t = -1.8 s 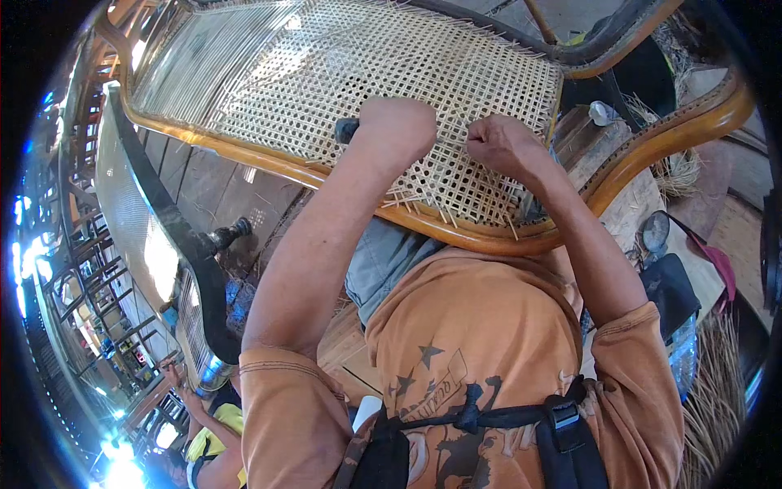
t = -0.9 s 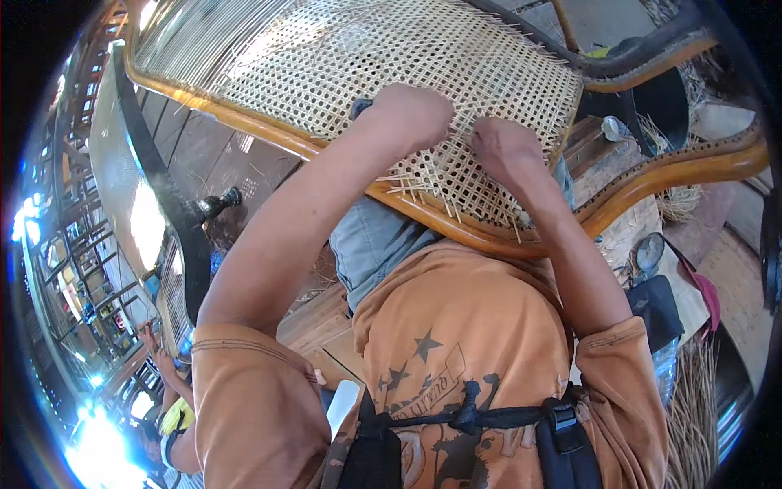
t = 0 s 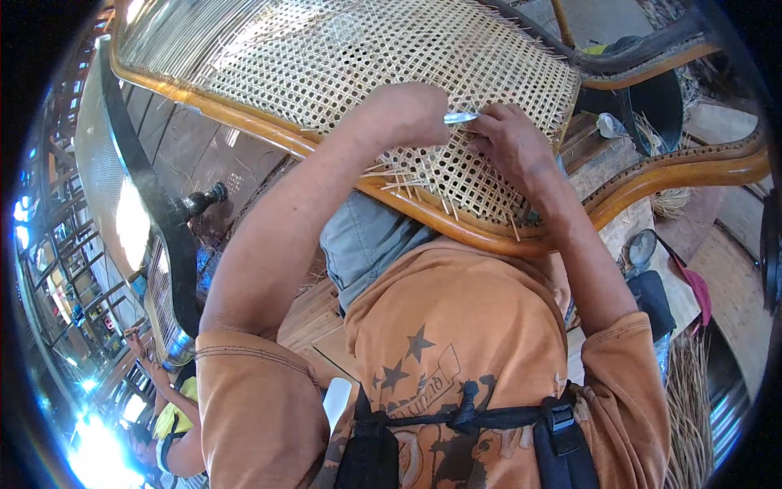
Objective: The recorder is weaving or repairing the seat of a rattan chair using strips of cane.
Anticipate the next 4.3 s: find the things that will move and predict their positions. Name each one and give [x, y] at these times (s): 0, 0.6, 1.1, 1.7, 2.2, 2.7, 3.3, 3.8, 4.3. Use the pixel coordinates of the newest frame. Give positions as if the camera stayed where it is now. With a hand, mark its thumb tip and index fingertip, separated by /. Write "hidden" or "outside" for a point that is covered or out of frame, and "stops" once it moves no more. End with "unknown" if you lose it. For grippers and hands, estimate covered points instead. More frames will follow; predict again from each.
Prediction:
metal weaving tool with dark wrapped handle: [450, 120] [379, 119] [381, 89] [334, 90] [323, 128] [382, 120] [346, 164] [361, 189] [155, 201]
thin cane strip: [477, 117] [446, 129] [470, 132] [444, 117] [408, 124] [431, 110] [393, 156] [385, 169] [366, 176]
left hand: [435, 130]/[418, 128] [416, 124]/[400, 122] [430, 122]/[426, 121] [398, 114]/[403, 107] [370, 122]/[349, 123] [391, 127]/[377, 130] [339, 170]/[327, 171] [372, 195]/[365, 196] [168, 204]/[169, 209]
right hand: [476, 144]/[473, 128] [461, 137]/[469, 146] [478, 142]/[477, 138] [468, 132]/[463, 123] [468, 117]/[472, 117] [477, 130]/[476, 123] [479, 120]/[479, 119] [518, 174]/[521, 170] [511, 206]/[513, 197]

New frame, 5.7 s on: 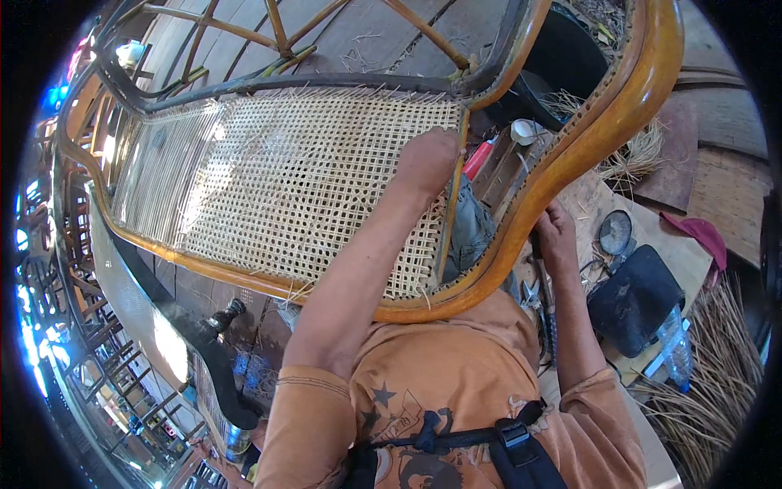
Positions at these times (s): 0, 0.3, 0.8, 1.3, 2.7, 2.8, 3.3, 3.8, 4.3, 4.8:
metal weaving tool with dark wrapped handle: [536, 240] [580, 211] [520, 203] [494, 181] [524, 168] [535, 172] [492, 226] [489, 206] [458, 122] [476, 124]
left hand: [460, 151]/[452, 147] [525, 176]/[511, 169] [397, 252]/[397, 240] [299, 249]/[296, 253] [447, 157]/[443, 153] [455, 152]/[451, 147] [477, 118]/[480, 115] [238, 210]/[240, 203] [235, 217]/[234, 208] [237, 220]/[235, 211]
right hand: [534, 204]/[526, 197] [576, 174]/[570, 164] [514, 186]/[512, 196] [483, 169]/[492, 186] [524, 176]/[518, 172] [538, 191]/[533, 185] [532, 207]/[500, 203] [461, 137]/[474, 148] [459, 140]/[465, 132] [471, 134]/[479, 126]

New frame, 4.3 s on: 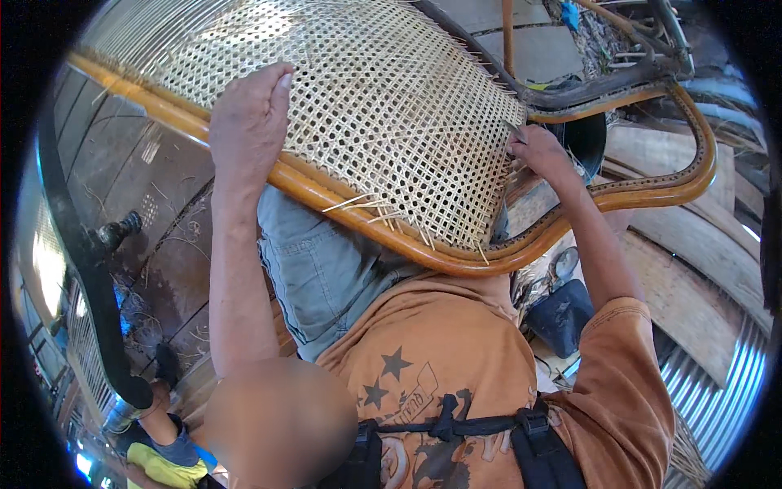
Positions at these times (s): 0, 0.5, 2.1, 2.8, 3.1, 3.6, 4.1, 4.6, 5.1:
metal weaving tool with dark wrapped handle: [519, 134] [525, 142] hidden [490, 244] [324, 200] [329, 201] [413, 257] [435, 261] [425, 263]
long thin cane strip: hidden hidden hidden hidden [337, 40] [351, 88] [519, 220] [495, 261] [501, 248]
left hand: [287, 78]/[282, 68] [291, 83]/[289, 71] [270, 94]/[274, 82] [482, 250]/[495, 217] [352, 189]/[350, 192] [347, 181]/[352, 180] [435, 260]/[423, 248] [454, 279]/[447, 277] [439, 266]/[426, 261]
right hand: [513, 147]/[517, 144] [519, 148]/[523, 144] [564, 274]/[557, 283] [513, 237]/[496, 233] [322, 57]/[321, 70] [349, 92]/[351, 98] [442, 254]/[436, 252] [547, 237]/[543, 235] [535, 246]/[539, 246]

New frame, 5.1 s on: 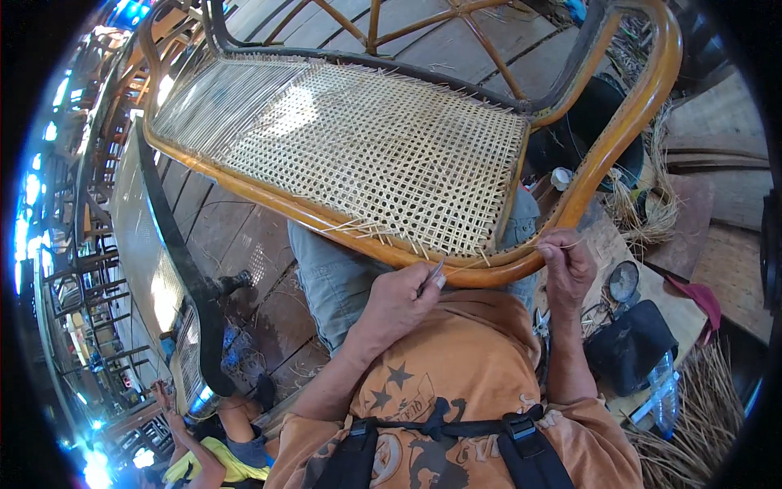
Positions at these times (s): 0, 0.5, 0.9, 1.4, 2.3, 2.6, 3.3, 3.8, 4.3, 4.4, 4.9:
metal weaving tool with dark wrapped handle: [428, 280] [399, 270] [382, 262] [398, 226] [396, 231] [433, 202] [396, 207] [427, 175] [422, 175] stops
long thin cane strip: [501, 256] [482, 256] [500, 221] [505, 180] [511, 181] [452, 195] [495, 202] [504, 198] [500, 203] stops
left hand: [439, 281]/[432, 279] [410, 273]/[406, 274] [396, 266]/[391, 271] [404, 236]/[393, 243] [397, 240]/[384, 248] [442, 205]/[435, 208] [453, 208]/[444, 209] [467, 199]/[463, 198] [465, 201]/[466, 196] stops
right hand: [539, 245]/[545, 245] [510, 242]/[516, 241] [510, 216]/[514, 217] [520, 181]/[522, 183] [525, 184]/[524, 180] [462, 202]/[462, 200] [508, 201]/[511, 204] [509, 206]/[511, 210] stops

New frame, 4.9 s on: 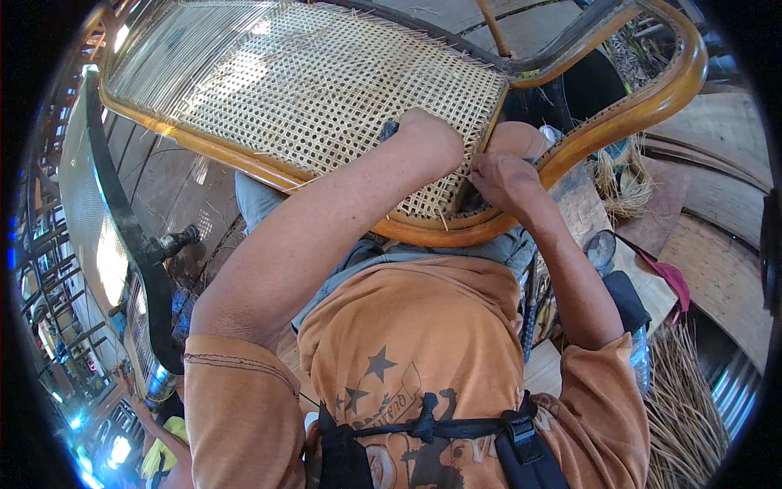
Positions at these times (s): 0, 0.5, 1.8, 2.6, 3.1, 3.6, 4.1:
metal weaving tool with dark wrapped handle: [390, 131] [404, 134] [347, 144] [373, 141] [323, 186] [393, 167] [386, 181]
long thin cane strip: [469, 165] [473, 163] [447, 170] [455, 165] [419, 175] [461, 165] [480, 169]
left hand: [433, 164]/[437, 156] [438, 175]/[441, 160] [407, 165]/[403, 164] [426, 169]/[425, 163] [367, 182]/[345, 185] [400, 183]/[383, 177] [404, 176]/[402, 171]
right hand: [476, 172]/[480, 174] [477, 174]/[475, 178] [455, 172]/[463, 171] [453, 175]/[456, 168] [473, 169]/[466, 163] [476, 168]/[481, 170] [495, 159]/[504, 156]

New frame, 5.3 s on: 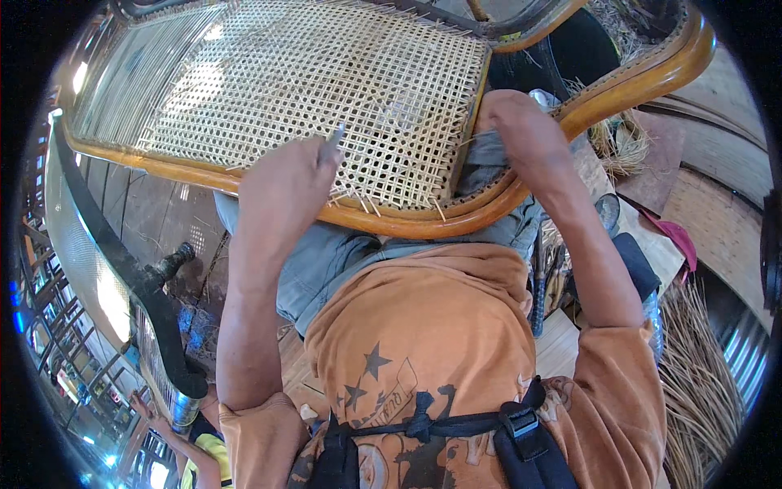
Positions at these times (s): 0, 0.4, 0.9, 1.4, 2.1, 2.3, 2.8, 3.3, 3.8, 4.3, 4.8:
metal weaving tool with dark wrapped handle: [328, 149] [450, 135] [442, 133] [396, 161] [414, 154] [409, 157] [407, 160] [407, 160] [401, 152] [402, 162] [403, 152]
black-handled scissors: hidden [536, 270] [518, 270] [527, 293] [545, 268] [544, 258] [539, 239] [526, 204] [554, 284] [530, 280] [527, 282]
long thin cane strip: [472, 138] [486, 138] [473, 132] [464, 138] [465, 141] [464, 140] [464, 142] [464, 147] [470, 172] [452, 156] [452, 154]
left hand: [339, 167]/[320, 167] [458, 147]/[446, 155] [440, 142]/[429, 133] [438, 143]/[447, 147] [453, 149]/[450, 153] [453, 148]/[448, 152] [453, 151]/[451, 154] [454, 152]/[448, 156] [449, 140]/[440, 148] [440, 150]/[435, 159] [437, 147]/[433, 152]
right hand: [490, 118]/[488, 115] [589, 177]/[583, 171] [521, 277]/[524, 270] [527, 284]/[530, 281] [534, 267]/[529, 253] [532, 236]/[524, 245] [487, 197]/[513, 230] [473, 163]/[501, 193] [541, 254]/[546, 267] [520, 259]/[527, 259] [516, 260]/[521, 261]

